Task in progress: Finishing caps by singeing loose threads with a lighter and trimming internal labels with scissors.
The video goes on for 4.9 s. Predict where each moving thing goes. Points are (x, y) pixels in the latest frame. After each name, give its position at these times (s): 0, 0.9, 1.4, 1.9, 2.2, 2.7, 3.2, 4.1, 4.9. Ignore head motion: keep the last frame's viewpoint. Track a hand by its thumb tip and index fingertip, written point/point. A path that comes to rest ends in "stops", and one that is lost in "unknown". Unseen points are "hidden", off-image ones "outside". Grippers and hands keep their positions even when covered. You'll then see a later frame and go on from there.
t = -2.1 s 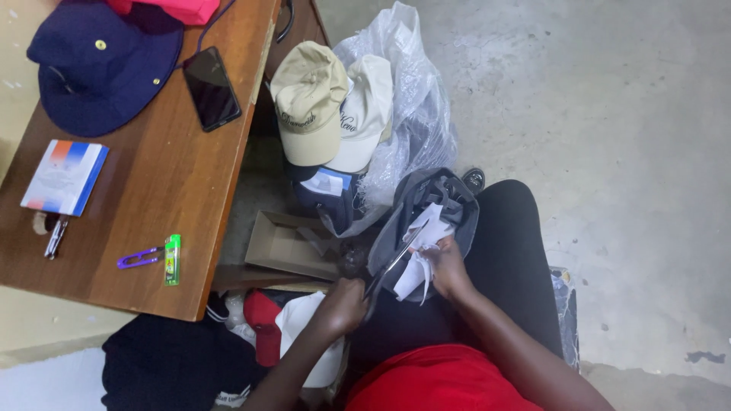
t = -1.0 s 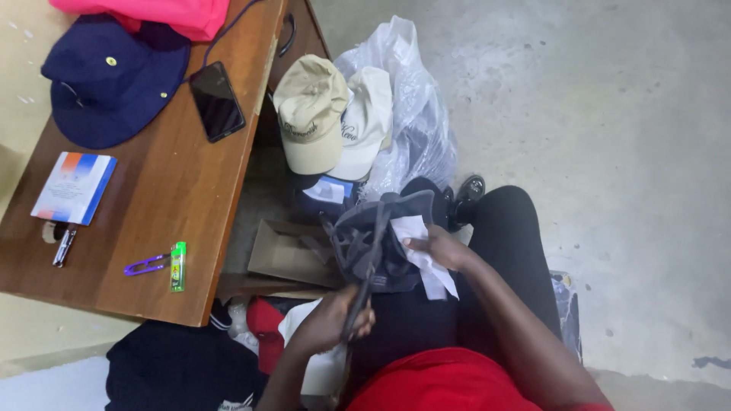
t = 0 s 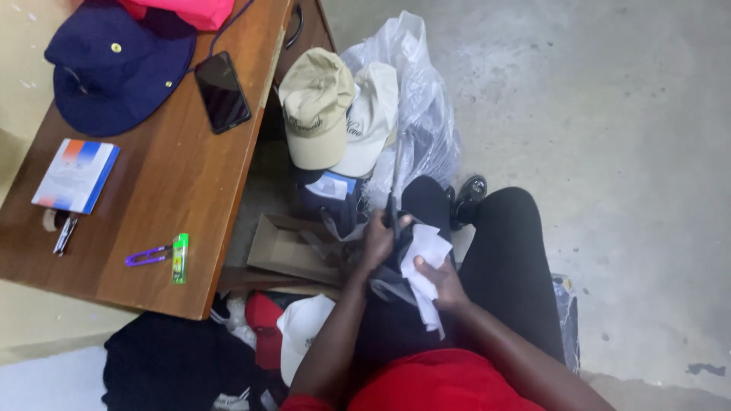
large black-handled scissors: (393, 203) (368, 260) (360, 333) (366, 324) (365, 322) (367, 326) (383, 316) (388, 307) (353, 280)
dark grey cap: (405, 265) (404, 254) (396, 243) (408, 244) (407, 244) (403, 243) (400, 247) (393, 247) (390, 256)
white backing paper scraps: (425, 272) (423, 272) (424, 263) (430, 264) (433, 264) (433, 266) (432, 272) (423, 282) (433, 288)
left hand: (409, 217)/(392, 216) (373, 293)/(350, 280) (342, 384)/(335, 384) (352, 363)/(348, 359) (352, 362)/(346, 358) (353, 366)/(346, 366) (377, 346)/(374, 350) (386, 337)/(375, 344) (313, 298)/(318, 296)
right hand: (411, 255)/(412, 255) (411, 260)/(409, 256) (417, 257)/(413, 255) (417, 262)/(418, 251) (423, 263)/(421, 252) (422, 267)/(416, 257) (419, 277)/(412, 259) (408, 284)/(401, 270) (421, 250)/(433, 266)

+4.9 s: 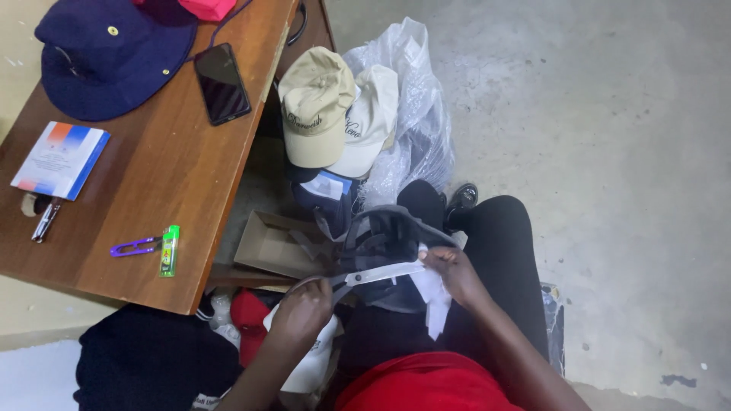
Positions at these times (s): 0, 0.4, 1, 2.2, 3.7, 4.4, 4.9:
large black-handled scissors: (352, 280) (371, 292) (330, 266) (364, 236) (396, 294) (269, 232) (201, 190)
dark grey cap: (391, 257) (416, 241) (446, 242) (455, 263) (428, 254) stops
white backing paper scraps: (433, 290) (432, 284) (437, 302) (430, 310) (421, 298) stops
left hand: (310, 296)/(316, 295) (356, 328)/(344, 324) (337, 301)/(341, 303) (405, 275)/(406, 255) (378, 336)/(375, 343) (292, 266)/(267, 261) (220, 219)/(177, 219)
right hand: (423, 252)/(434, 268) (418, 252)/(426, 259) (434, 260)/(434, 276) (427, 282)/(431, 298) (421, 268)/(411, 273) (414, 268)/(409, 273) (413, 267)/(410, 274)

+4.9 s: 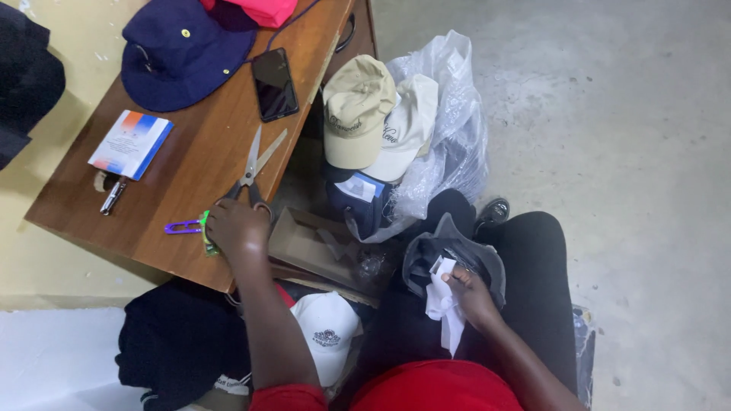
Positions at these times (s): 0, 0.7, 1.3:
white backing paper scraps: (444, 303) (458, 314) (437, 297)
left hand: (261, 209)/(224, 205) (410, 253)/(412, 244) (333, 346)/(338, 304)
right hand: (440, 272)/(436, 278) (442, 291)/(436, 295) (434, 275)/(423, 268)

